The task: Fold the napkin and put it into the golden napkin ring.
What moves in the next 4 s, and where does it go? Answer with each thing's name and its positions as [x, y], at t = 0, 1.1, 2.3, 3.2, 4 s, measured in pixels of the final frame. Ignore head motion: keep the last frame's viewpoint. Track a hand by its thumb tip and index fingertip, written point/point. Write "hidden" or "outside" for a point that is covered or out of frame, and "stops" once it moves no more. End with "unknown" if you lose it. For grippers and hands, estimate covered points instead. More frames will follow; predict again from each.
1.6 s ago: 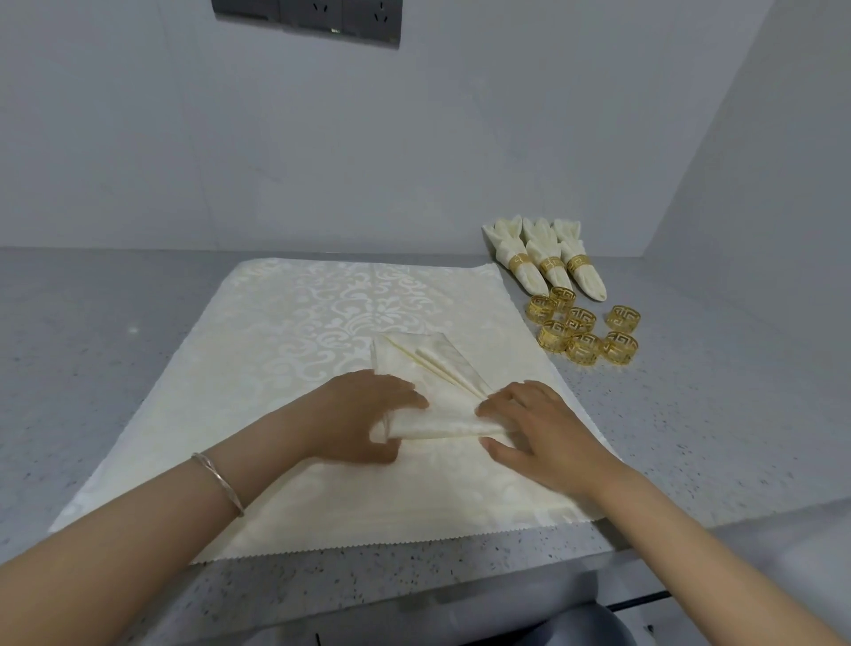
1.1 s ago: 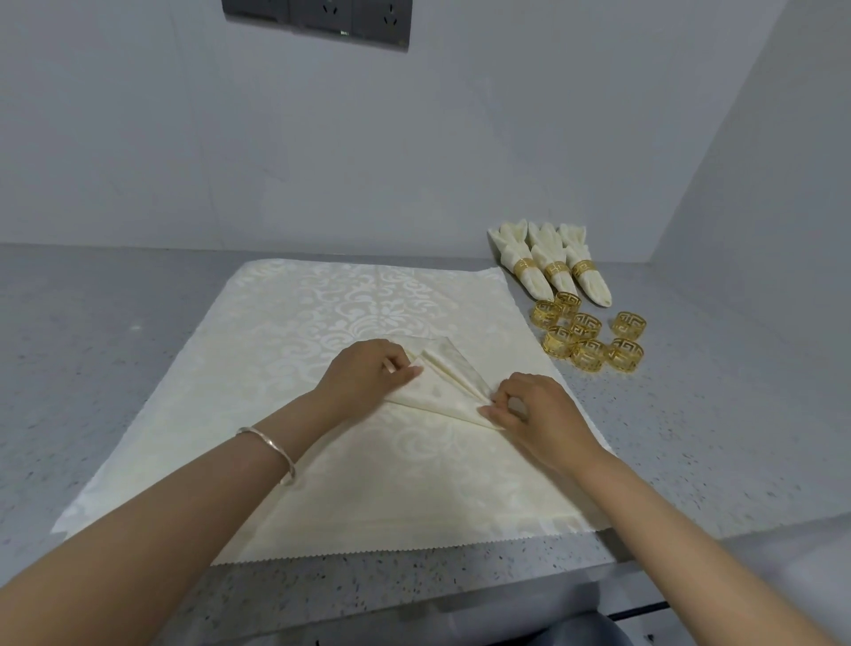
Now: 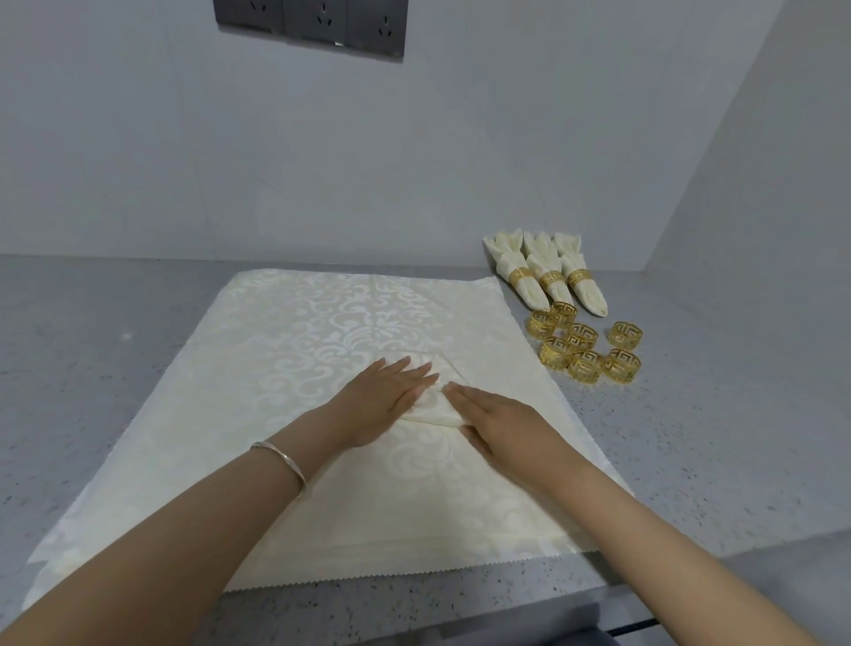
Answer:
cream cloth napkin: [433, 394] [442, 415] [445, 401] [467, 400] [507, 373]
left hand: [418, 386]/[438, 371] [438, 459]/[445, 394] [421, 384]/[374, 364] [474, 421]/[479, 384] [517, 370]/[510, 361]
right hand: [463, 431]/[452, 398] [443, 416]/[452, 428] [464, 422]/[478, 415] [493, 394]/[496, 403] [580, 367]/[596, 340]

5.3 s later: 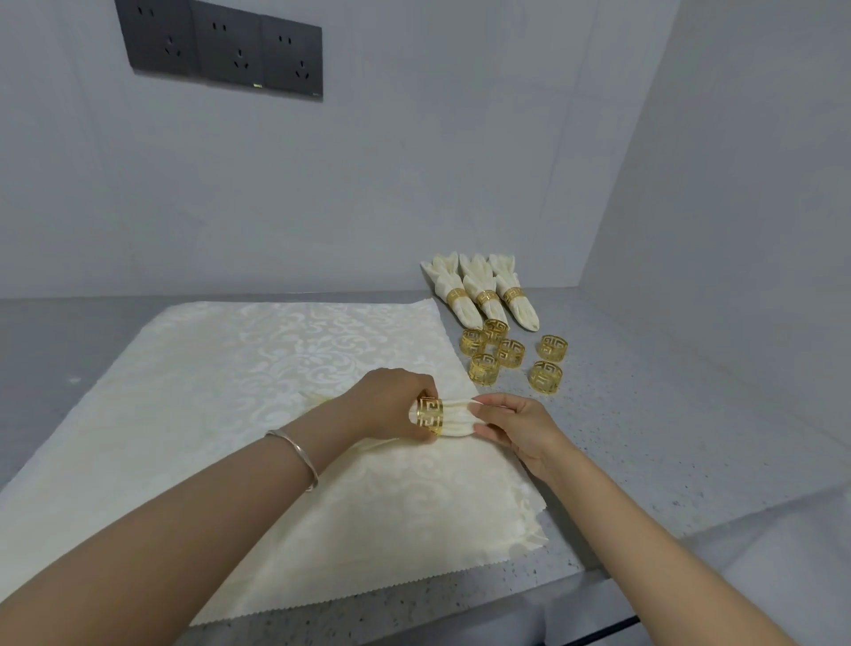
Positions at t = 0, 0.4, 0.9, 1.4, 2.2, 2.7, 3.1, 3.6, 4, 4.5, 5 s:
cream cloth napkin: [412, 417] [421, 410] [387, 417] [404, 351] [551, 267] [535, 286] stops
golden napkin ring: [428, 413] [412, 404] [405, 422] [422, 375] [556, 275] [539, 294] stops
cream cloth napkin: [282, 416] [282, 416] [282, 416] [282, 416] [282, 416] [282, 416] [282, 416] [282, 416] [282, 416] [268, 440] [273, 446]
left hand: [438, 432]/[437, 399] [418, 420]/[426, 389] [350, 347]/[336, 343] [420, 332]/[408, 324] [488, 278]/[478, 278] [494, 292]/[490, 288] [483, 290]/[478, 279] [359, 435]/[365, 391] [283, 581]/[303, 481] [274, 579]/[296, 506] [162, 491]/[121, 523]
right hand: [469, 408]/[469, 404] [472, 419]/[472, 413] [404, 442]/[414, 396] [405, 385]/[431, 372] [545, 273]/[557, 283] [532, 290]/[544, 299] [533, 260]/[544, 262] [421, 412]/[417, 406] [372, 554]/[366, 504] [396, 523]/[390, 518] [438, 480]/[472, 508]

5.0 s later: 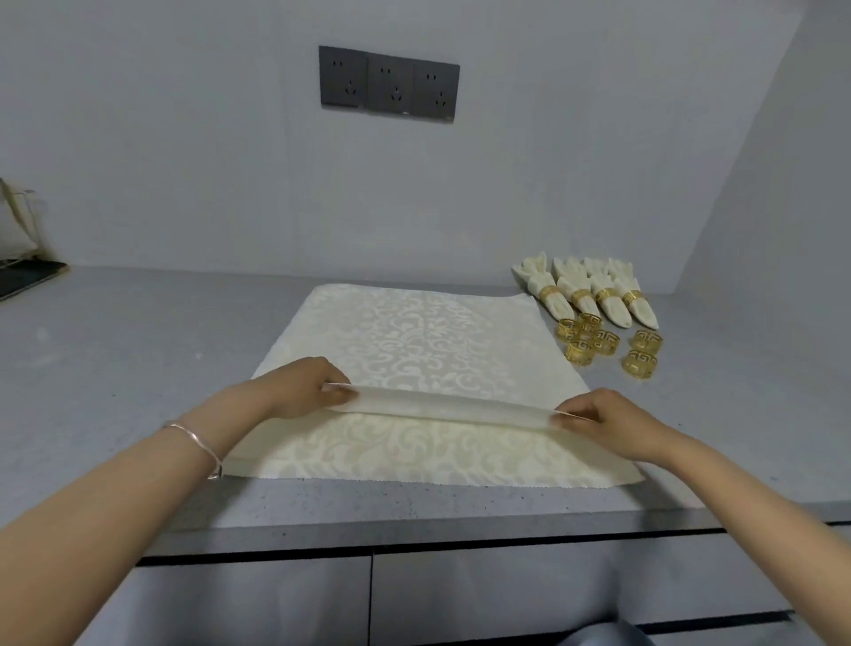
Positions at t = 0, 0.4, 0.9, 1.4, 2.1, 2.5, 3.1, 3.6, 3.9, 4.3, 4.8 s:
cream cloth napkin: [425, 373] [437, 435] [430, 421] [433, 423] [431, 414] [422, 401] [421, 393] [430, 390] [429, 395] [443, 403] [457, 406]
left hand: [350, 394]/[324, 411] [344, 413]/[330, 420] [332, 326]/[328, 330] [334, 313]/[333, 318] [408, 347]/[400, 337] [400, 370]/[396, 344] [354, 366]/[333, 341] [331, 361]/[308, 339] [331, 362]/[308, 339] [331, 360]/[308, 337] [317, 334]/[286, 327]
right hand: [549, 416]/[577, 440] [587, 441]/[583, 451] [523, 346]/[541, 356] [516, 333]/[526, 334] [456, 339]/[453, 331] [413, 366]/[416, 347] [493, 375]/[506, 354] [524, 375]/[543, 360] [411, 350]/[423, 326] [365, 332]/[391, 322] [311, 310]/[312, 313]

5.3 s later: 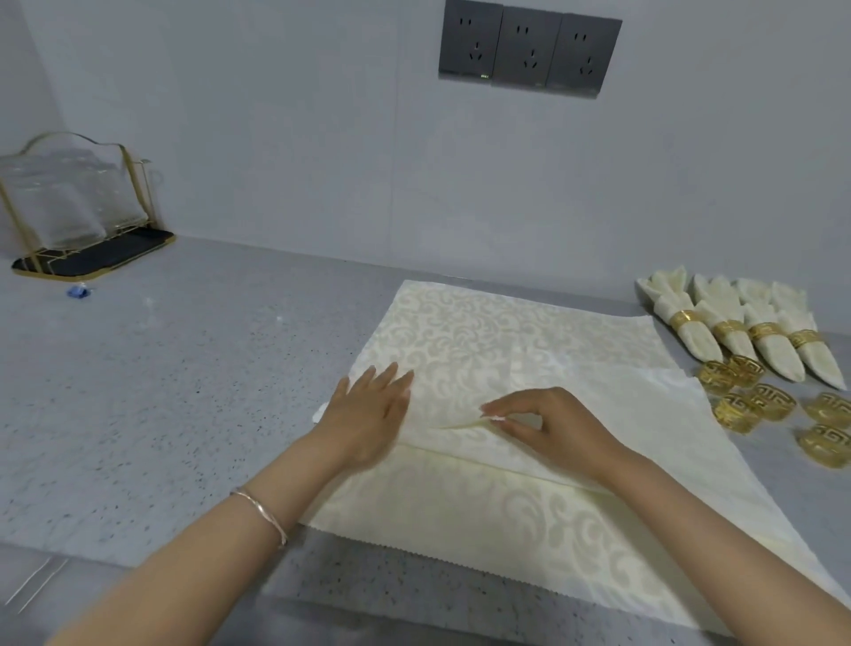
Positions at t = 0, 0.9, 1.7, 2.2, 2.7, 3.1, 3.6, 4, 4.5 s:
cream cloth napkin: [539, 420] [544, 418] [543, 414] [553, 418] [558, 420] [558, 418] [542, 420] [536, 422] [531, 421]
left hand: [405, 390]/[411, 364] [448, 396]/[437, 365] [451, 399]/[436, 361] [495, 410]/[477, 363] [538, 422]/[514, 375] [547, 422]/[527, 380] [529, 411]/[526, 380] [540, 421]/[543, 388] [540, 424]/[540, 388]
right hand: [492, 421]/[481, 414] [514, 447]/[506, 457] [481, 372]/[487, 348] [574, 372]/[577, 348] [594, 383]/[620, 359] [699, 369]/[687, 363] [560, 449]/[547, 449] [552, 473]/[541, 466] [561, 413]/[557, 383]

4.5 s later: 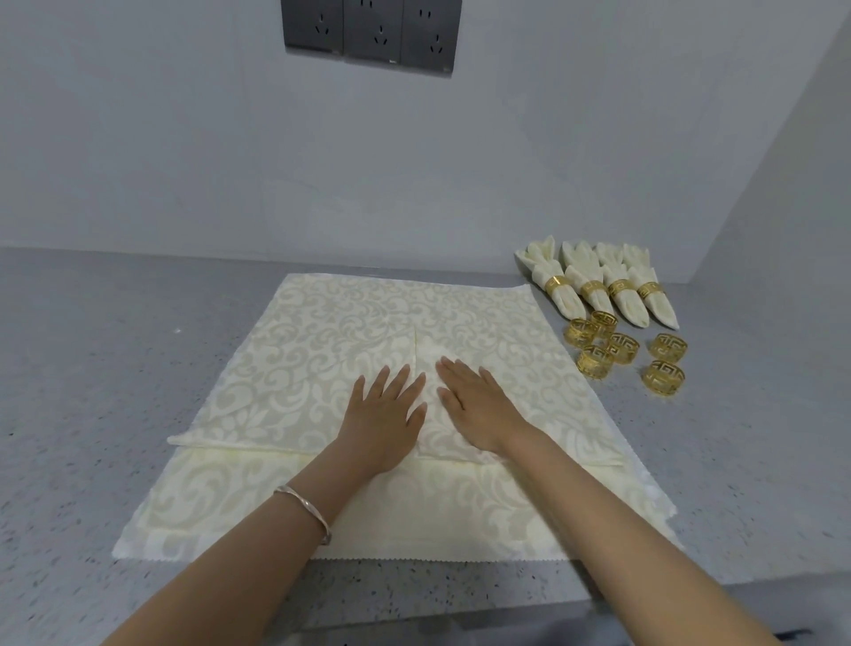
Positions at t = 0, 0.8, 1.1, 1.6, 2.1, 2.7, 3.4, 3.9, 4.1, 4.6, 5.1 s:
cream cloth napkin: [416, 400] [415, 402] [417, 398] [418, 398] [416, 387] [401, 388] [413, 388] [411, 390] [409, 392] [412, 413] [421, 422]
left hand: [422, 401]/[422, 366] [404, 398]/[402, 367] [405, 417]/[400, 383] [425, 436]/[429, 401] [434, 443]/[416, 443] [434, 419]/[420, 380] [429, 425]/[429, 382] [425, 416]/[425, 378] [412, 379]/[419, 366] [350, 396]/[397, 394] [352, 454]/[374, 429]
right hand: [442, 387]/[439, 359] [517, 457]/[502, 415] [456, 449]/[437, 433] [501, 455]/[470, 427] [510, 328]/[512, 313] [432, 347]/[442, 337] [464, 445]/[439, 412] [477, 410]/[466, 381] [414, 457]/[400, 427] [476, 445]/[470, 435] [474, 466]/[479, 457]

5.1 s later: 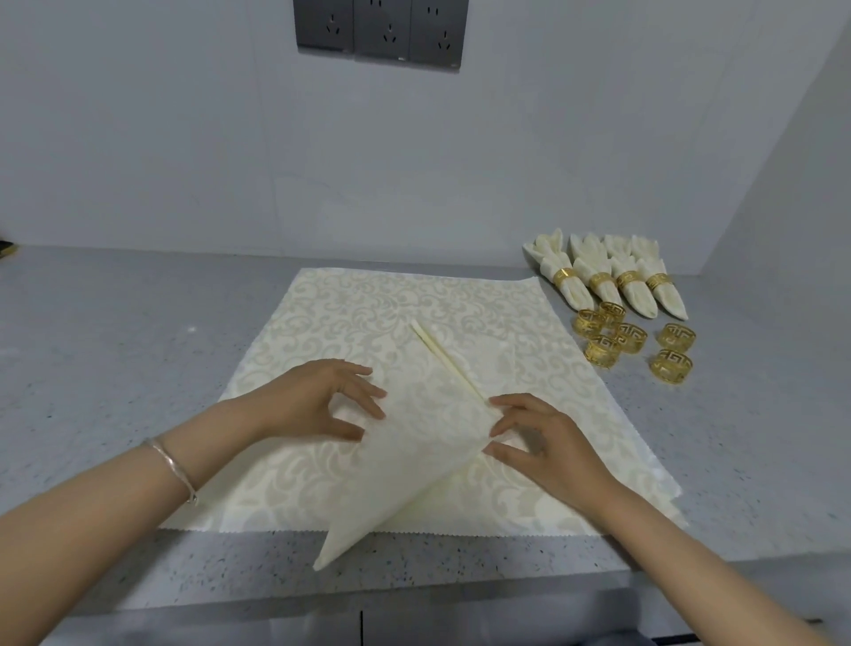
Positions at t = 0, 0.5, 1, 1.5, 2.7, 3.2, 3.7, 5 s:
cream cloth napkin: [432, 406] [448, 373] [461, 380] [468, 387] [460, 388] [462, 385] [457, 379] [460, 388]
left hand: [367, 436]/[387, 414] [387, 380]/[378, 396] [393, 347]/[394, 354] [448, 372]/[414, 337] [457, 393]/[455, 358] [453, 399]/[458, 362] [439, 392]/[460, 363] [415, 337]/[404, 346]
right hand: [484, 448]/[489, 440] [485, 415]/[495, 410] [502, 343]/[505, 335] [490, 347]/[506, 341] [472, 361]/[465, 339] [482, 382]/[473, 342] [512, 389]/[515, 397] [486, 364]/[510, 368]

